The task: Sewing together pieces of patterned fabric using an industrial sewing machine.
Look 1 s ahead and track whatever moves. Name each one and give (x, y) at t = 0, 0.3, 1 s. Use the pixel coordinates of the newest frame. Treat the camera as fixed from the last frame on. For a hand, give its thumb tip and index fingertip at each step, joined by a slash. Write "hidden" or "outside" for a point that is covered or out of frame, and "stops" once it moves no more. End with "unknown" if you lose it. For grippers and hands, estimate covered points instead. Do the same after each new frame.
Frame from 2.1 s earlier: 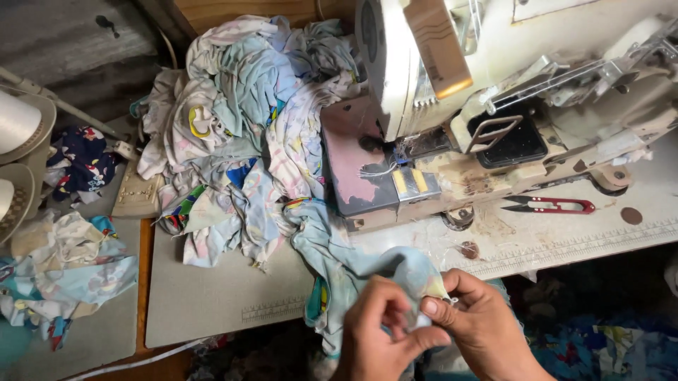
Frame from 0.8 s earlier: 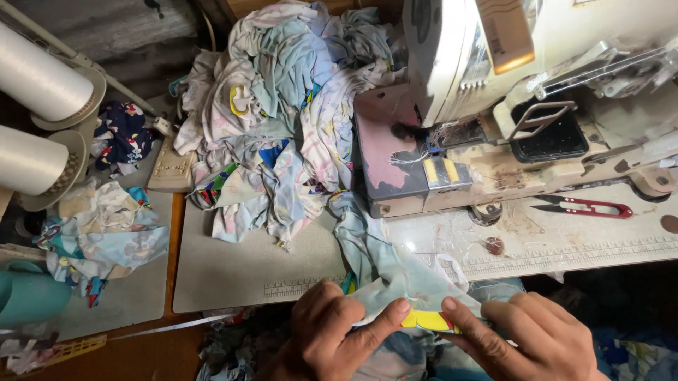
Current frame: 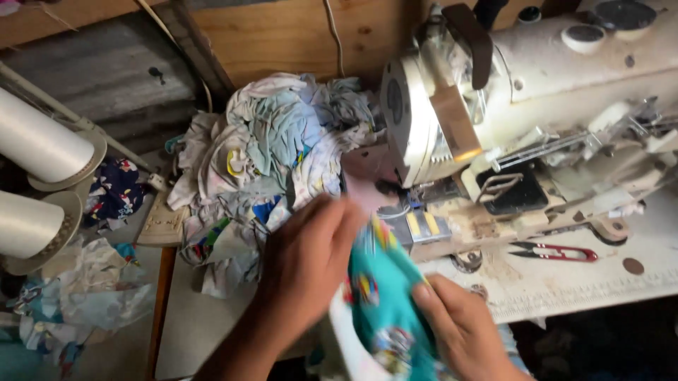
turquoise cartoon-print fabric piece: (383, 307) (389, 268) (392, 257)
left hand: (354, 214)/(341, 233) (396, 180)/(389, 171) (393, 173)/(399, 156)
right hand: (417, 289)/(424, 313) (427, 260)/(440, 289) (427, 291)/(420, 309)

